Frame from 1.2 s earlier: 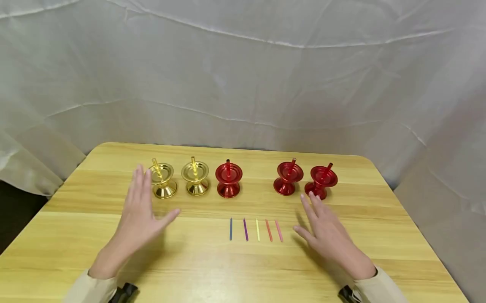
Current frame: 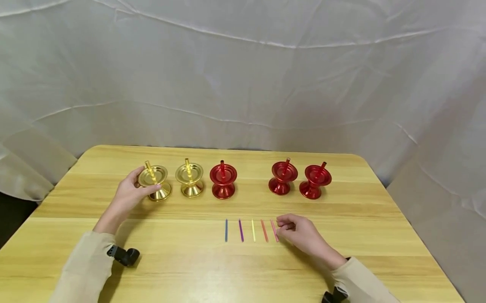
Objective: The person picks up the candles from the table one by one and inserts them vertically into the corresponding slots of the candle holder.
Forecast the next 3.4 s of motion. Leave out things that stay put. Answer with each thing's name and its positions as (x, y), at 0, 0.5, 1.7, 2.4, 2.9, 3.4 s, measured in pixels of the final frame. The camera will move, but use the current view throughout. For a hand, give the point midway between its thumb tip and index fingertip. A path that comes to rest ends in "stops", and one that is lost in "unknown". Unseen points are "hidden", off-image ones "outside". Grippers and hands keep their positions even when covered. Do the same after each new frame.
pink candle: (275, 231) (274, 230) (275, 215) (246, 188) (212, 160) (183, 146)
right hand: (279, 226) (274, 227) (274, 215) (246, 187) (211, 159) (181, 144)

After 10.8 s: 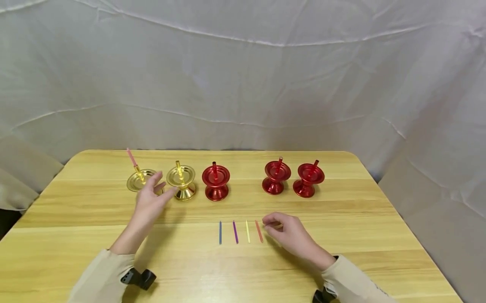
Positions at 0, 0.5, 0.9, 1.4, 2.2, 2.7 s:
orange-red candle: (259, 231) (259, 231) (259, 231) (256, 227) (252, 206) (214, 175)
left hand: (170, 178) (178, 176) stops
right hand: (265, 226) (262, 228) (258, 228) (260, 229) (253, 207) (216, 176)

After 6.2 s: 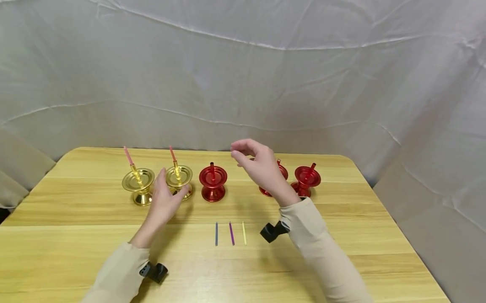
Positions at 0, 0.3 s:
right hand: (232, 151) (240, 163)

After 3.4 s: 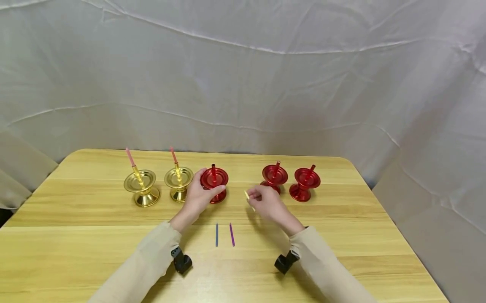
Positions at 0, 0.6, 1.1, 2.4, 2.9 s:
yellow candle: (249, 199) (232, 171) (218, 155) (213, 159) (211, 161)
right hand: (249, 198) (233, 170) (219, 156) (215, 155) (236, 146)

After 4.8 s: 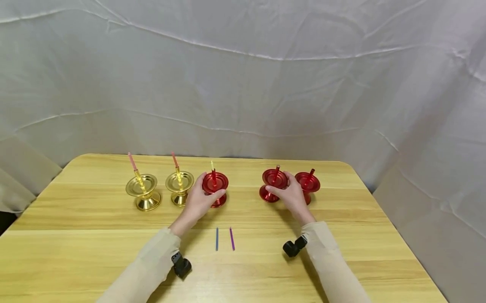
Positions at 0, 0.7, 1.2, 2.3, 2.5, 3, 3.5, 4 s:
blue candle: (217, 239) (217, 239) (217, 239) (220, 231) (218, 225) (228, 209) (259, 169) (278, 154)
left hand: (215, 181) (209, 190) (215, 227) (216, 232) (215, 227) (230, 210) (260, 168) (280, 152)

